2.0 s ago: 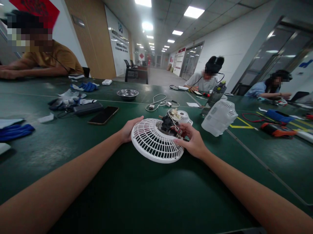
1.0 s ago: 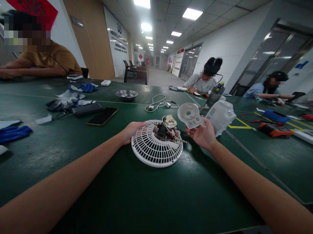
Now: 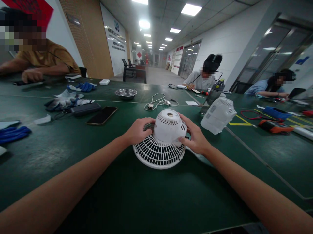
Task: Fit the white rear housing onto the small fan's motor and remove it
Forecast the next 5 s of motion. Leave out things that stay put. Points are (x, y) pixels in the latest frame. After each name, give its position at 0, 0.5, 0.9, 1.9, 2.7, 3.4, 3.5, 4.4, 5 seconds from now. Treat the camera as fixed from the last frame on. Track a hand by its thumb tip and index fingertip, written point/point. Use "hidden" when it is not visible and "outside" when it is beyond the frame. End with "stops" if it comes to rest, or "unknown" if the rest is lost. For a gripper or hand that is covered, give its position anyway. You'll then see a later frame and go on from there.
white fan grille with motor: (159, 148) (159, 151) (159, 151) (165, 148) (162, 138) (163, 132) (167, 127) (166, 126) (162, 125)
white vented rear housing: (170, 127) (169, 127) (168, 128) (168, 128) (172, 124) (180, 116) (182, 113) (191, 119) (196, 122)
left hand: (154, 130)/(161, 125) (159, 141)/(164, 126) (159, 143)/(163, 127) (162, 145)/(164, 112) (150, 120)/(151, 112) (139, 113)/(146, 113) (145, 115)/(148, 114) (153, 125)/(150, 124) (151, 125)/(149, 123)
right hand: (177, 138)/(177, 113) (173, 142)/(175, 113) (174, 140)/(177, 112) (173, 145)/(175, 114) (181, 136)/(181, 111) (181, 130)/(187, 112) (185, 125)/(185, 117) unknown

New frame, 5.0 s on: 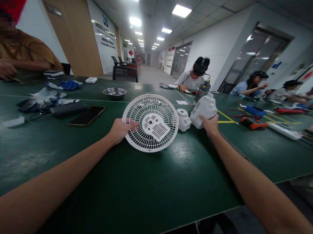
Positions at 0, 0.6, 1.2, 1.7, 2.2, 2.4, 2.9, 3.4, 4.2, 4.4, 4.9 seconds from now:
white fan grille with motor: (151, 124) (150, 123) (150, 123) (150, 122) (149, 122) (150, 122) (150, 123) (155, 121) (147, 138) stops
stack of white rear housings: (203, 110) (198, 101) (206, 107) (208, 109) (203, 113) stops
white rear housing with QR label: hidden hidden hidden hidden (219, 97) (189, 103) (168, 116) (164, 114) (164, 114) (167, 115) (174, 113)
left hand: (138, 123)/(136, 122) (138, 123)/(137, 122) (138, 124)/(137, 123) (138, 124)/(136, 122) (137, 124)/(136, 122) (138, 123)/(137, 122) (137, 121)/(136, 123) (138, 122)/(140, 122) (135, 119)/(132, 130) stops
right hand: (200, 116)/(212, 111) (192, 110)/(200, 108) (202, 112)/(212, 110) (212, 108)/(224, 106) (212, 108)/(229, 102) (190, 113)/(200, 105) (169, 126)/(173, 118) (172, 121)/(166, 118) (171, 123)/(173, 114) (171, 126)/(176, 112) (179, 116)/(179, 114)

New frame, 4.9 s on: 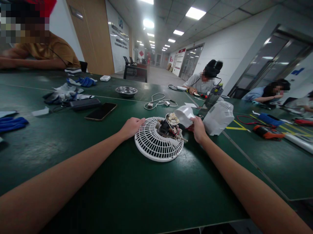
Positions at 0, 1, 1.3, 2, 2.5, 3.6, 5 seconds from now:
white fan grille with motor: (159, 138) (159, 139) (159, 147) (159, 147) (159, 147) (167, 145) (171, 121)
white rear housing with QR label: (185, 116) (175, 116) (171, 125) (169, 127) (169, 127) (169, 126) (185, 110)
left hand: (146, 118)/(143, 129) (146, 117)/(149, 114) (160, 131)/(161, 116) unknown
right hand: (190, 118)/(189, 117) (180, 130)/(187, 111) (174, 140)/(179, 112) (171, 138)/(175, 112) (170, 141)/(175, 112) (175, 140)/(176, 114) (188, 123)/(194, 110)

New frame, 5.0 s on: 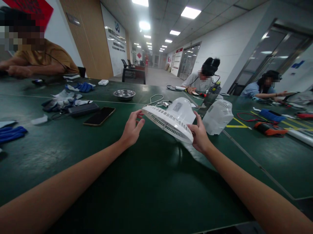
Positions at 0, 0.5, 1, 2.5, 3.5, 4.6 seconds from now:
white fan grille with motor: (167, 124) (166, 125) (164, 127) (159, 125) (159, 124) (162, 123)
stack of white rear housings: (218, 117) (218, 117) (218, 117) (202, 112) (215, 118) (215, 118)
white rear housing with QR label: (182, 111) (179, 120) (191, 118) (193, 127) hidden hidden
left hand: (144, 119)/(145, 111) (152, 126)/(153, 125) (151, 126)/(150, 125) (147, 125)/(147, 123) (147, 125)/(146, 123) (148, 122)/(148, 121)
right hand: (185, 125)/(191, 111) (184, 124)/(172, 129) (189, 126)/(198, 114) (197, 118)/(213, 109) (214, 114)/(236, 104) (179, 125)/(171, 121)

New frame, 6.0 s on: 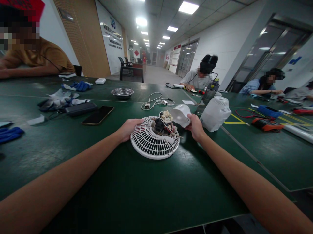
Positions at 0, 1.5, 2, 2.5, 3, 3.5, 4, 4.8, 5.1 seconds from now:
white fan grille with motor: (155, 136) (153, 148) (153, 148) (158, 142) (161, 144) (159, 142) (159, 137) (161, 123) (161, 125)
white rear housing with QR label: (181, 115) (165, 127) (164, 125) (164, 125) (163, 127) (166, 124) (169, 121) (173, 120) (178, 115)
left hand: (144, 121)/(147, 121) (157, 138)/(155, 126) (157, 138)/(157, 125) (154, 134)/(159, 114) (159, 143)/(161, 112) (161, 138)/(161, 112) (143, 117)/(145, 117) (147, 119)/(146, 121) (148, 120)/(146, 124)
right hand: (188, 114)/(186, 114) (166, 140)/(169, 112) (165, 139)/(169, 111) (169, 141)/(169, 114) (169, 143)/(168, 114) (165, 144)/(172, 111) (173, 137)/(177, 113) (173, 126)/(169, 129) (180, 122)/(181, 111)

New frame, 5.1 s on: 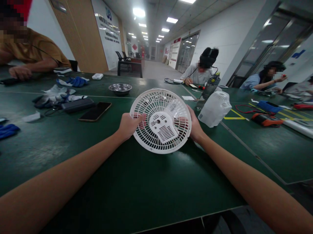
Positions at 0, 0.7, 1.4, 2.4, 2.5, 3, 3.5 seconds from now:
stack of white rear housings: (215, 109) (215, 109) (219, 103) (217, 105) (217, 105) (212, 110) (212, 110)
white rear housing with QR label: (178, 110) (194, 116) (195, 117) hidden hidden hidden hidden
white vented rear housing: hidden hidden hidden hidden hidden (226, 92) (180, 115)
right hand: (180, 117)/(181, 107) (194, 118)/(202, 108) (209, 112)/(224, 109) (216, 108)/(227, 104) (217, 107)/(229, 102) (217, 105)/(236, 95) (178, 121)/(185, 116)

